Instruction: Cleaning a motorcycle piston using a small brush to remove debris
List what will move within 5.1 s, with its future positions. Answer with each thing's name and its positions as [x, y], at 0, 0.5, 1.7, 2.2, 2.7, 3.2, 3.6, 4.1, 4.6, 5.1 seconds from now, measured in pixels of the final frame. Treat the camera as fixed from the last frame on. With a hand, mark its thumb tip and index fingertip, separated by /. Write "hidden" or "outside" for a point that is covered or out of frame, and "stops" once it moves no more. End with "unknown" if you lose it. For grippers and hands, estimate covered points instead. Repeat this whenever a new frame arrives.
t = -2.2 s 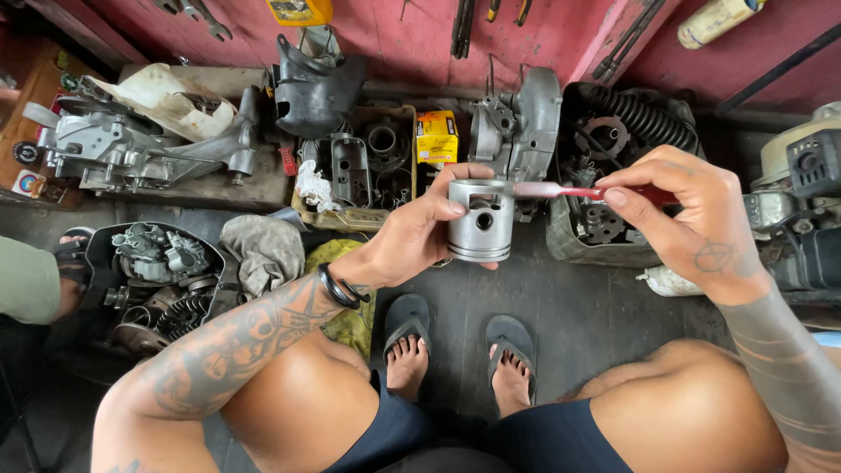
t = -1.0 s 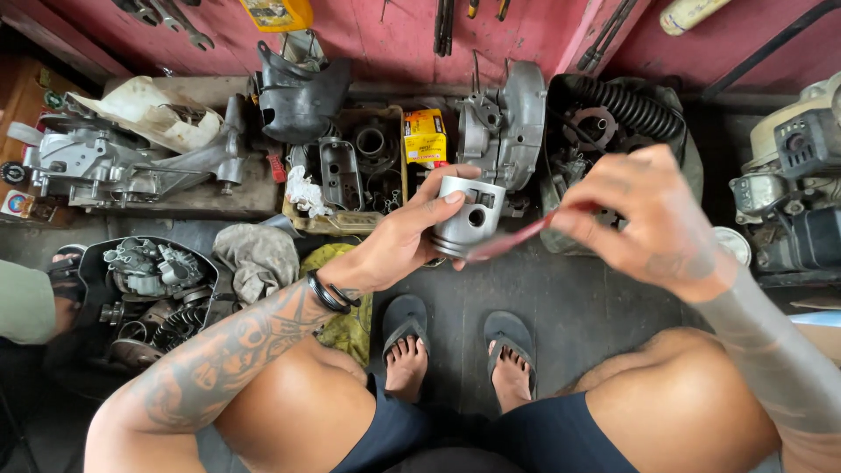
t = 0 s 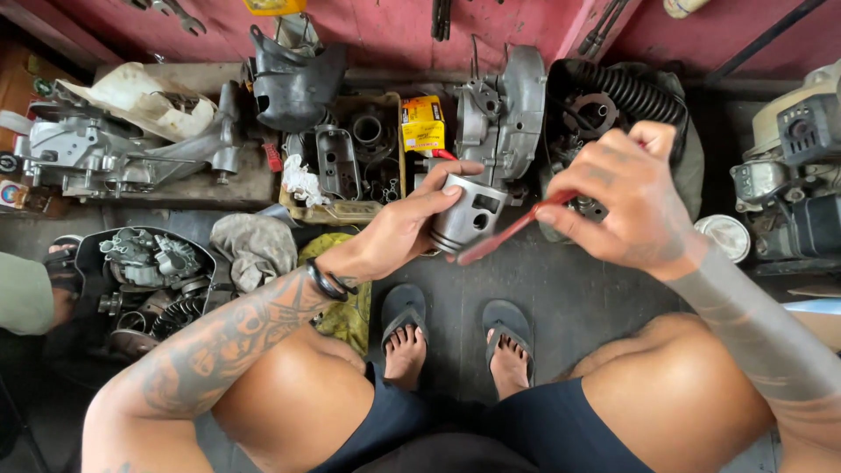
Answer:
red toothbrush: [532, 215] [559, 180] [551, 178] [530, 210] [553, 172] [541, 194] [561, 183] [550, 190] [525, 217] [540, 193]
left hand: [459, 192]/[484, 171] [461, 194]/[487, 178] [459, 186]/[487, 176] [456, 184]/[477, 169] [449, 182]/[472, 168] [458, 177]/[492, 179] [458, 183]/[494, 185] [454, 174]/[495, 182] [443, 162]/[488, 175] [434, 156]/[479, 165]
right hand: [536, 209]/[555, 202] [570, 169]/[592, 171] [557, 181]/[578, 150] [535, 209]/[564, 177] [553, 166]/[578, 166] [548, 197]/[556, 181] [574, 178]/[588, 171] [556, 187]/[570, 176] [529, 218]/[547, 194] [547, 193]/[565, 182]

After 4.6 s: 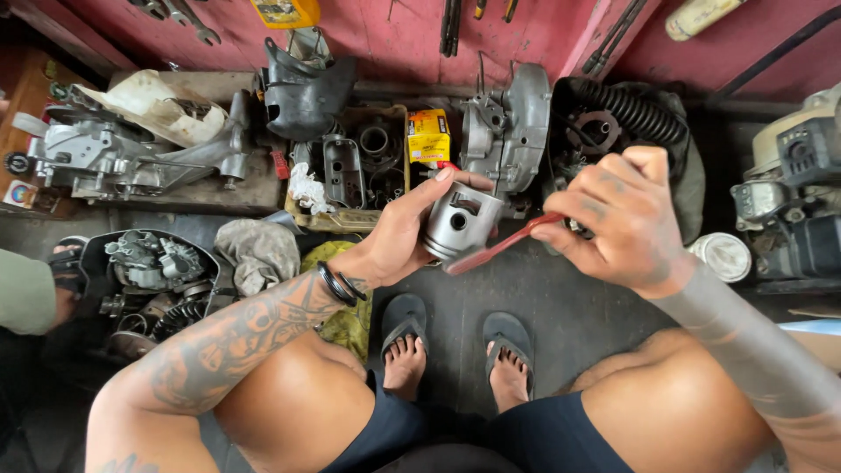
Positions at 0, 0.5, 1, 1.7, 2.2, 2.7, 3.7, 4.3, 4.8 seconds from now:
red toothbrush: [528, 230] [543, 207] [552, 189] [542, 207] [533, 209] [530, 216] [533, 213] [540, 196] [525, 216]
left hand: [450, 174]/[493, 188] [441, 169]/[484, 178] [433, 163]/[478, 177] [436, 157]/[484, 190] [446, 168]/[495, 222] [443, 175]/[488, 198] [437, 156]/[485, 206] [440, 165]/[495, 212] [439, 165]/[488, 208]
right hand: [532, 231]/[549, 208] [551, 207]/[567, 196] [561, 187]/[571, 185] [547, 210]/[557, 201] [540, 205]/[546, 199] [537, 211]/[541, 203] [545, 214]/[543, 195] [544, 197]/[552, 188] [536, 216]/[551, 197]

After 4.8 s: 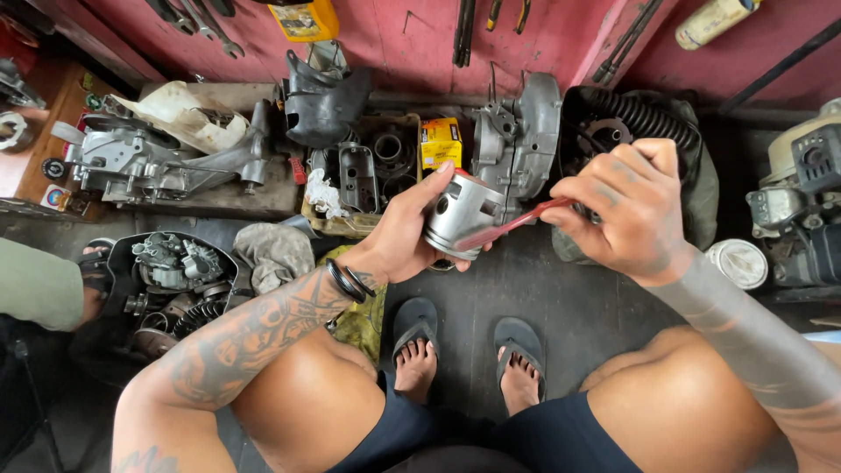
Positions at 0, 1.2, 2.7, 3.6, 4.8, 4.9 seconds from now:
red toothbrush: [534, 214] [529, 219] [540, 199] [544, 209] [564, 179] [561, 193]
left hand: [451, 166]/[498, 207] [444, 159]/[487, 191] [444, 151]/[496, 185] [459, 160]/[510, 187] [459, 155]/[528, 186] [455, 163]/[498, 193]
right hand: [544, 213]/[558, 196] [539, 220]/[565, 193] [545, 205]/[563, 187] [552, 216]/[559, 194] [576, 180]/[594, 169] [568, 197]/[587, 178]

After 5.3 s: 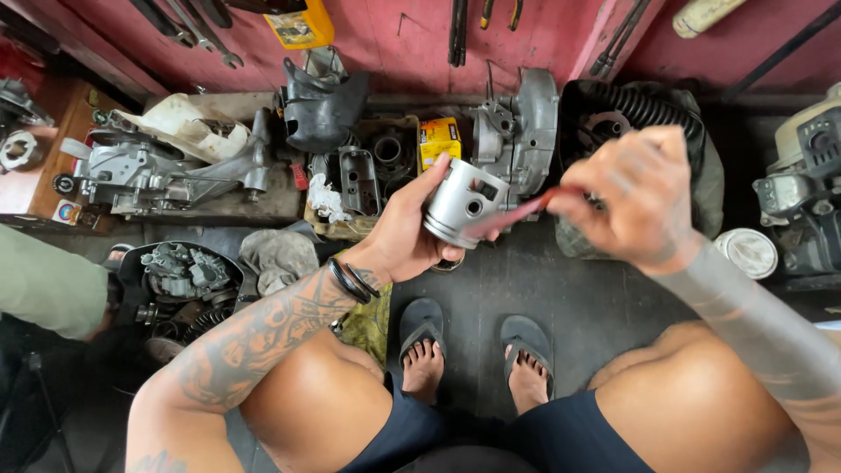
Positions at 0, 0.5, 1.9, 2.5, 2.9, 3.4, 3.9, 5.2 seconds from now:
silver motorcycle piston: [465, 205] [464, 202] [460, 202] [466, 213] [470, 215] [472, 209] [463, 199] [470, 185]
red toothbrush: [541, 202] [541, 203] [557, 185] [555, 196] [545, 197] [535, 215] [549, 196] [553, 173]
left hand: [451, 153]/[495, 189] [445, 158]/[486, 185] [439, 153]/[487, 188] [450, 162]/[505, 203] [456, 167]/[509, 202] [451, 165]/[497, 189] [441, 155]/[501, 184] [438, 153]/[489, 158]
right hand: [552, 206]/[569, 183] [548, 209]/[568, 185] [563, 188]/[581, 178] [564, 200]/[575, 181] [557, 200]/[571, 178] [546, 215]/[566, 191] [556, 200]/[571, 184] [560, 170]/[577, 167]

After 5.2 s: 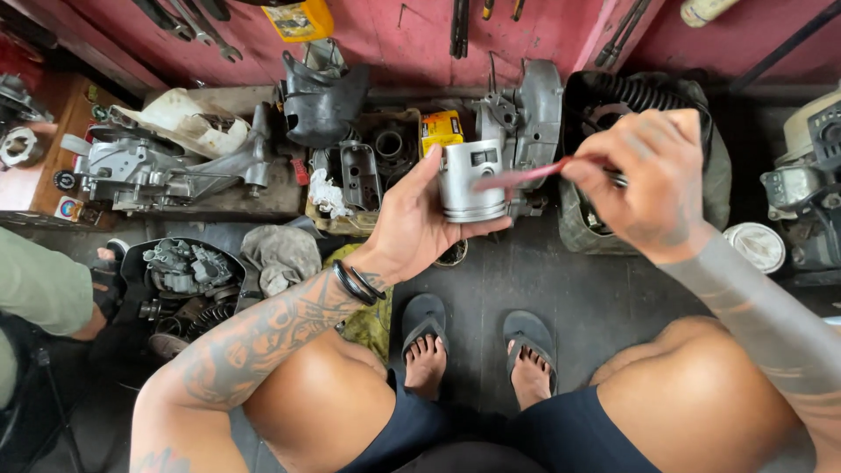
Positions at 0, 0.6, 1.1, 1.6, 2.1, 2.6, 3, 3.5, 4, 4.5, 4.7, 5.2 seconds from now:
silver motorcycle piston: [472, 181] [467, 176] [465, 183] [461, 179] [460, 172] [450, 164] [453, 165] [455, 165] [458, 169] stops
red toothbrush: [557, 168] [551, 179] [552, 179] [546, 188] [540, 193] [559, 176] [563, 171] [558, 179] [566, 176] [571, 172] [574, 172] [581, 168]
left hand: [439, 148]/[491, 153] [441, 147]/[493, 141] [431, 155]/[477, 154] [424, 151]/[482, 151] [429, 152]/[456, 135] [422, 150]/[432, 139] [430, 152]/[431, 150] [431, 152]/[437, 142] [431, 156]/[433, 149] stops
right hand: [565, 166]/[582, 162] [558, 179]/[579, 168] [557, 179]/[579, 172] [554, 186]/[575, 176] [546, 185]/[571, 177] [564, 167]/[587, 165] [571, 163]/[597, 158] [562, 168]/[590, 166] [575, 167]/[602, 164] [582, 164]/[608, 157] [587, 165]/[610, 153] [597, 160]/[620, 146]

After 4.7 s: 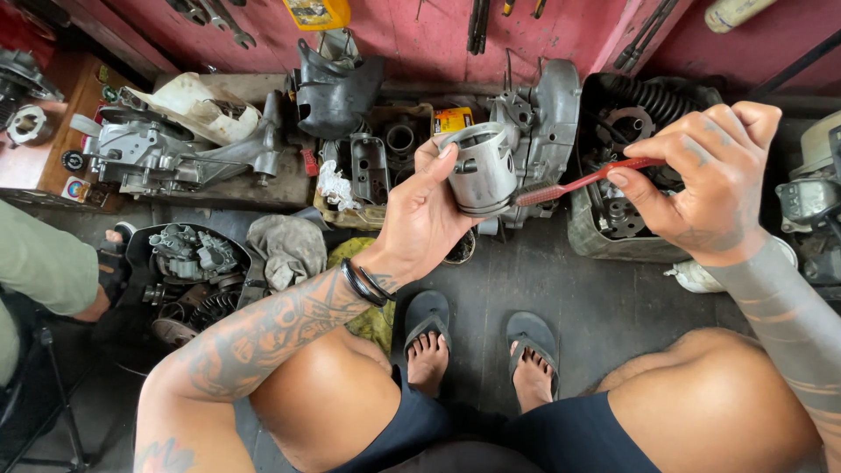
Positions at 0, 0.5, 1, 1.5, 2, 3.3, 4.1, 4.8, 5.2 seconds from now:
silver motorcycle piston: [480, 168] [482, 171] [482, 170] [484, 172] [486, 174] [465, 175] [442, 151] [434, 186] [429, 185]
red toothbrush: [598, 175] [605, 171] [590, 183] [592, 179] [585, 183] [701, 76] [554, 135] [493, 206] [495, 220]
left hand: [453, 151]/[457, 142] [450, 151]/[457, 146] [455, 151]/[459, 143] [451, 149]/[476, 139] [457, 147]/[509, 134] [446, 150]/[495, 140] [421, 134]/[454, 113] [404, 167]/[446, 166] [403, 174]/[432, 160]
right hand: [613, 169]/[637, 157] [623, 163]/[647, 150] [610, 172]/[631, 162] [608, 168]/[628, 162] [598, 178]/[615, 167] [697, 92]/[656, 115] [545, 151]/[538, 149] [496, 216]/[485, 215] [492, 228]/[487, 225]

